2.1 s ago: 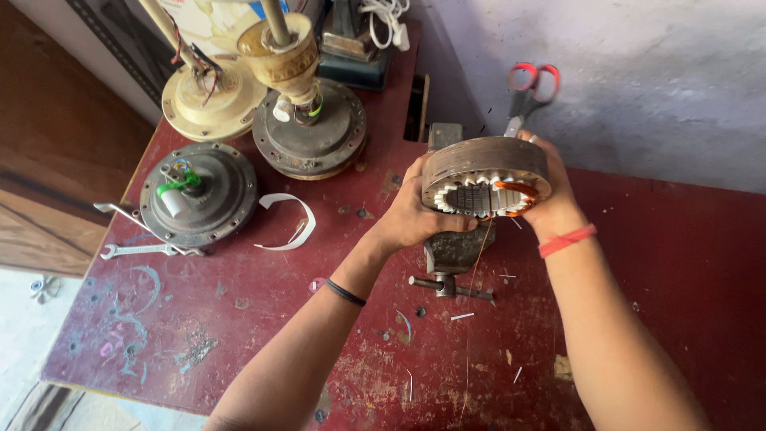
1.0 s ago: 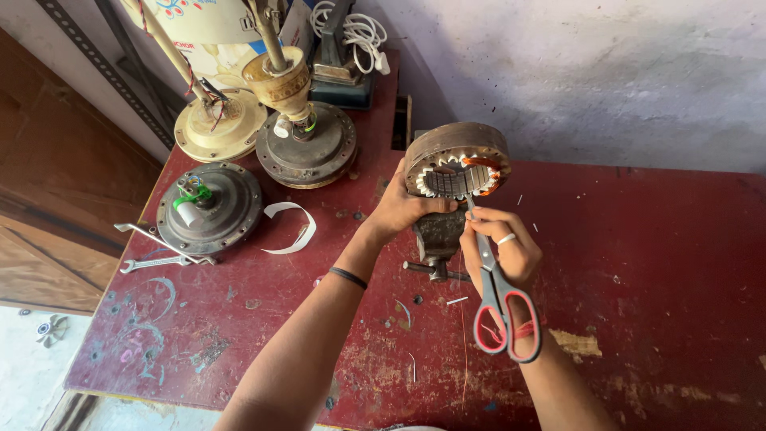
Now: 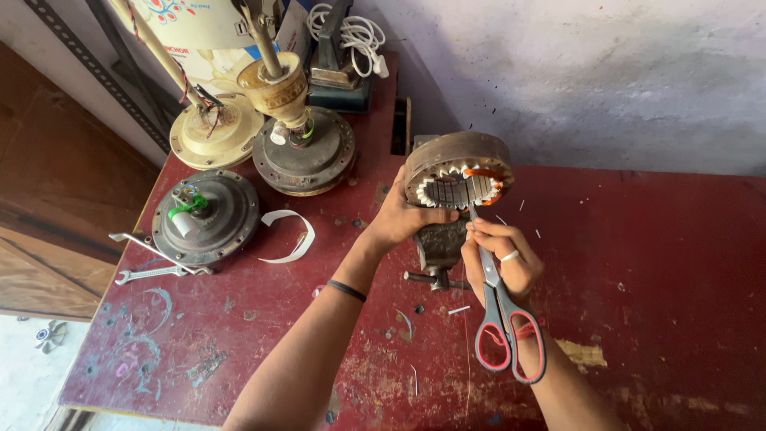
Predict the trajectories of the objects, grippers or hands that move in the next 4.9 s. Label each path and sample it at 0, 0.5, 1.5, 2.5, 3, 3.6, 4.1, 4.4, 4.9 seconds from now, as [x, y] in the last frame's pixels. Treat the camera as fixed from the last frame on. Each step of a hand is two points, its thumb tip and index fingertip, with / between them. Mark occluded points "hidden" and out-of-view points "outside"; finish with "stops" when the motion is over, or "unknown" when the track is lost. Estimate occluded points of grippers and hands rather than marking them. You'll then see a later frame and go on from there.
red and black scissors: [497, 295] [496, 288] [484, 282] [494, 305] [470, 291] [459, 281] [512, 281] [499, 273] [517, 291]
left hand: [454, 217]/[434, 158] [456, 219]/[442, 163] [445, 215]/[445, 180] [445, 218]/[443, 171] [443, 216]/[444, 180] [442, 218]/[441, 177] [444, 215]/[445, 181] [443, 214]/[445, 184] [444, 215]/[445, 189]
right hand: [468, 231]/[477, 235] [470, 230]/[478, 236] [464, 228]/[473, 225] [469, 250]/[474, 241] [442, 236]/[447, 226] [439, 231]/[443, 224] [474, 250]/[473, 235] [473, 252]/[473, 238] [484, 247]/[489, 243]

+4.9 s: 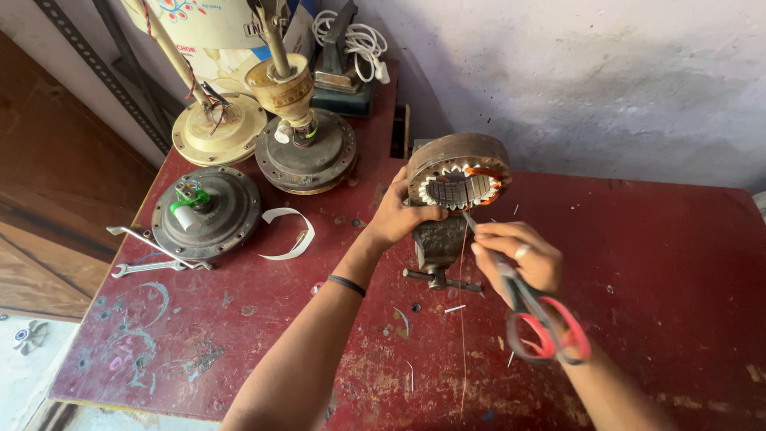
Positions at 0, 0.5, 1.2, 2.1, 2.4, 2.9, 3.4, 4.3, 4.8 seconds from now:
red and black scissors: [515, 285] [548, 329] [535, 323] stops
copper wire strand: [462, 309] [462, 309] [462, 309] [462, 309] [463, 303] [465, 303] [461, 292] [462, 314] [469, 320]
left hand: [443, 214]/[445, 190] [444, 216]/[446, 184] [448, 215]/[446, 177] [452, 216]/[448, 172] [449, 213]/[446, 173] [446, 210]/[445, 178] [444, 208]/[442, 176] [446, 210]/[447, 181] [442, 212]/[441, 183]
right hand: [482, 245]/[487, 241] [537, 341]/[550, 356] [474, 209]/[468, 159] [470, 209]/[469, 168] [468, 221]/[481, 204] [467, 320]/[463, 318] [479, 336]/[486, 325] [473, 394]/[482, 391] [469, 249]/[468, 247]

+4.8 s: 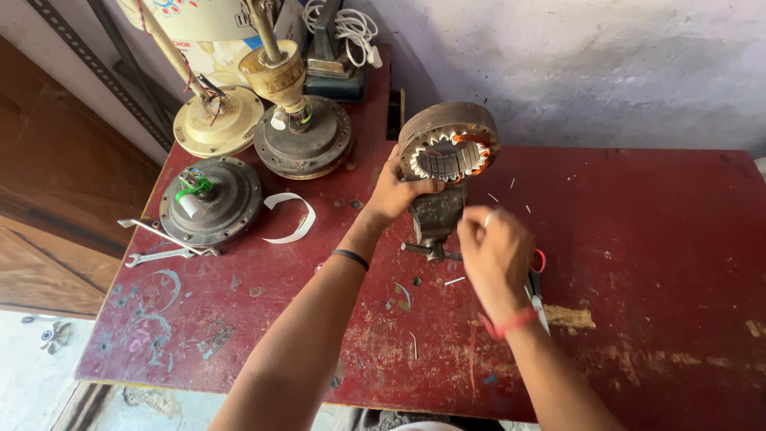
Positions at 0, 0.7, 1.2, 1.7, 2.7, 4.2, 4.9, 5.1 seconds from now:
copper wire strand: [470, 293] [455, 298] [458, 308] [495, 234] [474, 201] [469, 197] stops
left hand: [439, 188]/[438, 159] [435, 195]/[406, 148] [449, 237]/[455, 222] [446, 216]/[439, 201] [444, 193]/[407, 139] [446, 191]/[438, 149] [445, 192]/[437, 139] [446, 192]/[440, 140]
right hand: [467, 222]/[466, 220] [447, 375]/[453, 381] [454, 362]/[451, 372] [491, 212]/[494, 202] [471, 201]/[477, 187] [468, 202]/[468, 193] [469, 207]/[470, 199] [470, 215]/[471, 207]

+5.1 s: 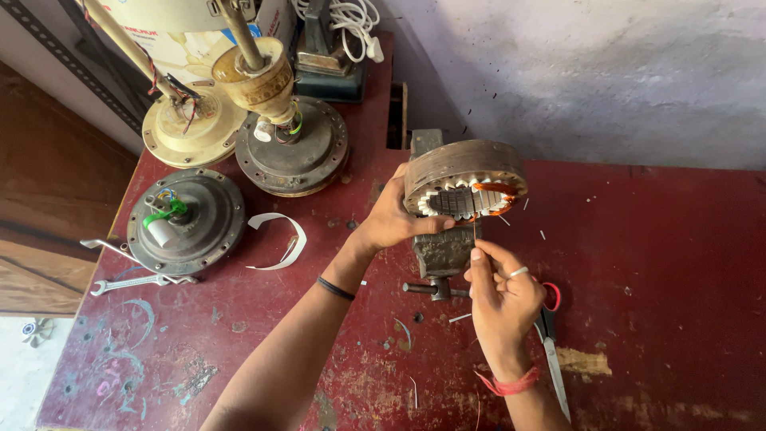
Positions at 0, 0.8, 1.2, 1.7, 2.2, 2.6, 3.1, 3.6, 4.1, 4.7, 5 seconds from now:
red and black scissors: [548, 341] [548, 341] [548, 341] [548, 341] [548, 341] [548, 341] [548, 341] [549, 342] [585, 364] [510, 323] [502, 322]
copper wire strand: [475, 237] [476, 259] [462, 262] [459, 264] [460, 271] [465, 282] [464, 307] stops
left hand: [450, 227]/[443, 165] [451, 229]/[451, 193] [454, 228]/[451, 178] [453, 225]/[453, 185] [447, 228]/[444, 161] [448, 226]/[442, 161] [447, 227]/[443, 165] [448, 221]/[436, 165] [449, 222]/[447, 185] stops
right hand: [477, 253]/[478, 243] [474, 286]/[478, 273] [496, 238]/[544, 151] [471, 221]/[476, 174] [471, 225]/[474, 178] [472, 223]/[476, 173] [479, 243]/[496, 187] [548, 365]/[557, 360] [523, 303]/[536, 302] [479, 268]/[491, 274] [474, 270]/[486, 279]

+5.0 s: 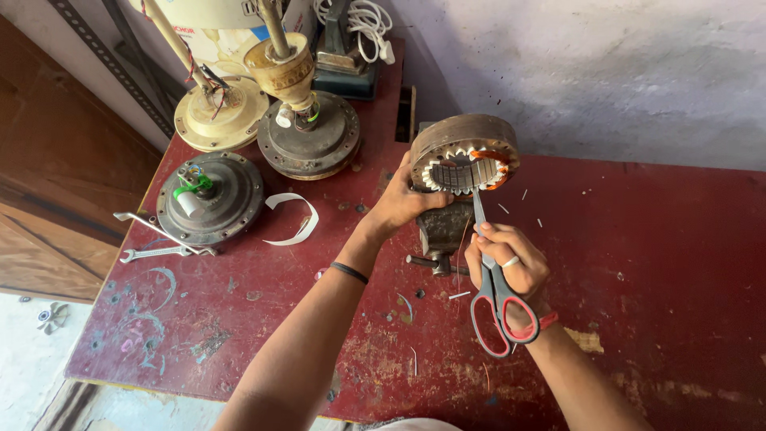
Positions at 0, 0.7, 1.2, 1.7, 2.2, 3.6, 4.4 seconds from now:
red and black scissors: [493, 275] [488, 268] [487, 266] [487, 266] [484, 260] [481, 278] [462, 267]
left hand: [452, 198]/[451, 165] [451, 201]/[450, 162] [451, 204]/[449, 165] [447, 205]/[451, 143] [445, 207]/[452, 148] [443, 200]/[449, 164] [442, 200]/[451, 167]
right hand: [472, 237]/[482, 243] [468, 226]/[474, 228] [473, 221]/[479, 228] [469, 226]/[475, 232] [467, 218]/[471, 222] [457, 238]/[467, 239] [444, 220]/[454, 232]

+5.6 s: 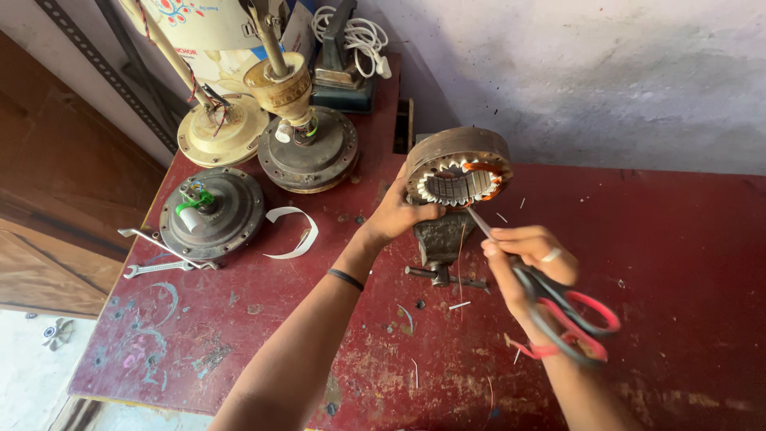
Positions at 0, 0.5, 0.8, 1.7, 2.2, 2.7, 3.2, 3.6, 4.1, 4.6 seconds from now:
red and black scissors: [534, 284] [632, 197] [554, 105] [491, 107] [474, 114] [462, 119] [465, 126] [461, 124] [551, 140] [553, 314]
left hand: [442, 212]/[439, 160] [449, 210]/[442, 168] [450, 215]/[446, 165] [452, 218]/[443, 149] [452, 215]/[437, 146] [450, 214]/[449, 156] [447, 216]/[452, 172] [447, 216]/[444, 157] stops
right hand: [490, 245]/[502, 250] [585, 169]/[593, 167] [532, 108]/[522, 117] [482, 118]/[476, 135] [471, 136]/[462, 145] [466, 142]/[474, 151] [476, 145]/[466, 153] [466, 144]/[479, 155] [538, 137]/[539, 148] [545, 305]/[572, 326]

